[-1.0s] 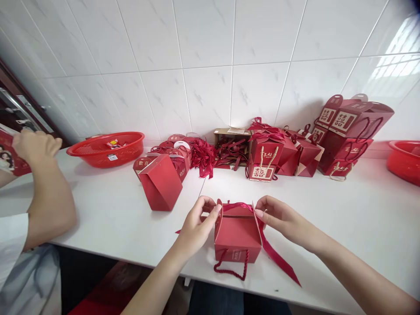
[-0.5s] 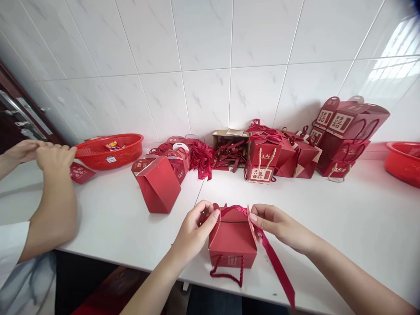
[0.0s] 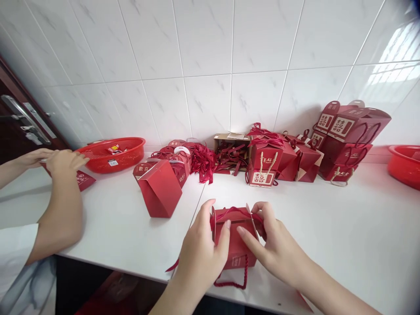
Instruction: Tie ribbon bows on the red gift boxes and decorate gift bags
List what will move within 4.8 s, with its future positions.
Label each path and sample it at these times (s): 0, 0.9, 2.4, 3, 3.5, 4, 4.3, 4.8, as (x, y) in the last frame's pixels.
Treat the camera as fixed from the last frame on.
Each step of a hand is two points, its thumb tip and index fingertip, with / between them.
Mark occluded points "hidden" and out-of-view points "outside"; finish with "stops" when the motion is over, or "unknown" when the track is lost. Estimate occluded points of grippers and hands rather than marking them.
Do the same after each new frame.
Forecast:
red satin ribbon: (234, 211) (227, 227) (233, 222) (234, 214) (232, 211) (229, 212) (231, 215) (233, 218)
left hand: (225, 219)/(216, 201) (225, 233)/(216, 210) (212, 221)/(200, 238) (203, 252)/(208, 261) (201, 228)/(201, 219) (160, 205)/(162, 203) (161, 176)/(164, 182) (208, 145)/(209, 149)
right hand: (241, 226)/(251, 218) (248, 228)/(251, 222) (261, 224)/(268, 237) (263, 234)/(267, 246) (269, 209)/(261, 209) (293, 192)/(290, 193) (297, 168)/(289, 170) (266, 132)/(258, 146)

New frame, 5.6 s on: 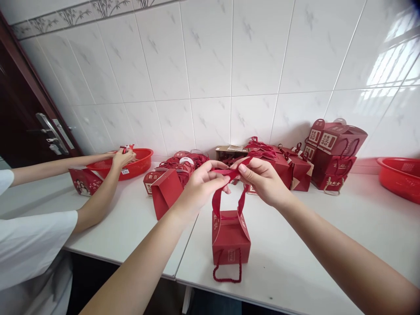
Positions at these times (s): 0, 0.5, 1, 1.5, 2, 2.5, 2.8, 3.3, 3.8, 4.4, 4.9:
red gift box with rope handle: (230, 238) (230, 238) (230, 238) (231, 239) (232, 238) (234, 241) (241, 231) (237, 242) (232, 246) (224, 240) (225, 247)
red satin ribbon: (230, 174) (230, 176) (231, 222) (230, 223) (231, 226) (233, 225) (237, 218) (234, 220) (235, 220) (226, 226) (225, 232)
left hand: (229, 175)/(229, 170) (224, 178)/(221, 163) (176, 238)/(183, 226) (220, 225)/(213, 214) (207, 227)/(205, 232) (214, 233)/(215, 238) (219, 216)/(225, 222) (222, 224)/(232, 216) (226, 226)/(240, 225) (207, 220)/(208, 226) (214, 218)/(207, 227)
right hand: (238, 168)/(231, 174) (246, 177)/(235, 177) (285, 218)/(288, 223) (239, 216)/(242, 217) (249, 220)/(264, 225) (262, 216)/(262, 226) (260, 208)/(259, 216) (236, 215)/(239, 220) (236, 228)/(239, 228) (247, 227)/(250, 227) (248, 242)/(249, 247)

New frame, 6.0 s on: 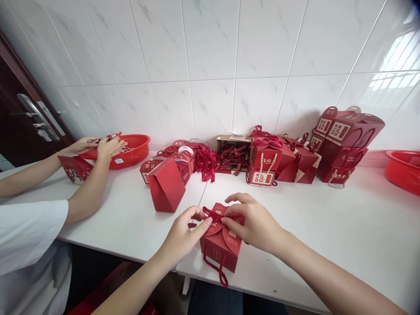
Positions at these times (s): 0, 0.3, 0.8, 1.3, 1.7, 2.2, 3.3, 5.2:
red gift box with rope handle: (222, 238) (221, 240) (234, 247) (291, 206) (286, 184) (284, 180) stops
red satin ribbon: (217, 218) (217, 219) (222, 229) (287, 191) (284, 170) (282, 168) (288, 168) (288, 168)
plain red folded gift bag: (167, 186) (167, 186) (167, 186) (167, 186) (167, 186) (167, 186) (167, 186) (195, 174)
left hand: (211, 218)/(206, 223) (210, 220)/(202, 229) (214, 237)/(212, 246) (236, 264)/(238, 244) (236, 264)/(238, 244) (234, 265)/(237, 243) (199, 234)/(200, 223) (190, 154)/(188, 154)
right hand: (225, 219)/(223, 222) (227, 223)/(224, 226) (233, 236)/(229, 231) (303, 211)/(284, 196) (291, 185)/(281, 173) (288, 181)/(280, 168) (242, 203)/(231, 195) (268, 131)/(278, 112)

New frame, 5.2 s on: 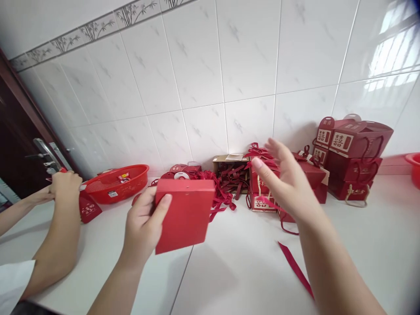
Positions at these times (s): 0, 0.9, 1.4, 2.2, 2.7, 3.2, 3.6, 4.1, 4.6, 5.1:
plain red folded gift bag: (184, 214) (183, 181) (183, 187) (183, 199) (188, 197) (203, 207) (214, 204) stops
white wedding illustration card: hidden hidden hidden (233, 147) (223, 162) (211, 189) stops
left hand: (172, 195)/(172, 192) (171, 159)/(170, 161) unknown
right hand: (254, 164)/(264, 138) (221, 156)/(212, 162) unknown

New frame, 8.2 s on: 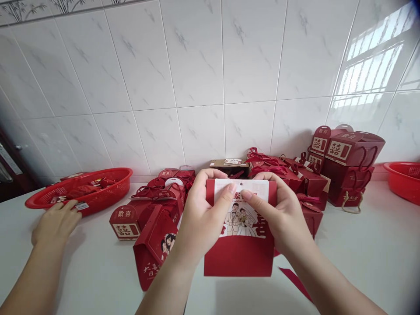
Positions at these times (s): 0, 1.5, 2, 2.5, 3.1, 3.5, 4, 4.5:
plain red folded gift bag: (240, 230) hidden hidden (202, 271) (293, 288) (267, 276) (264, 278) (282, 293)
white wedding illustration card: (241, 208) hidden hidden (214, 263) (293, 282) (271, 272) (269, 274) (282, 289)
short dark red ribbon with gold fastener: hidden (222, 190) (223, 183) (272, 185) (305, 222) (282, 228) (283, 240) (282, 241)
right hand: (245, 190)/(255, 186) (217, 196)/(219, 190) (222, 183)/(219, 180) (274, 184)/(274, 184) (306, 218)/(296, 208) (288, 228)/(280, 211) (279, 249)/(277, 214) (290, 253)/(293, 262)

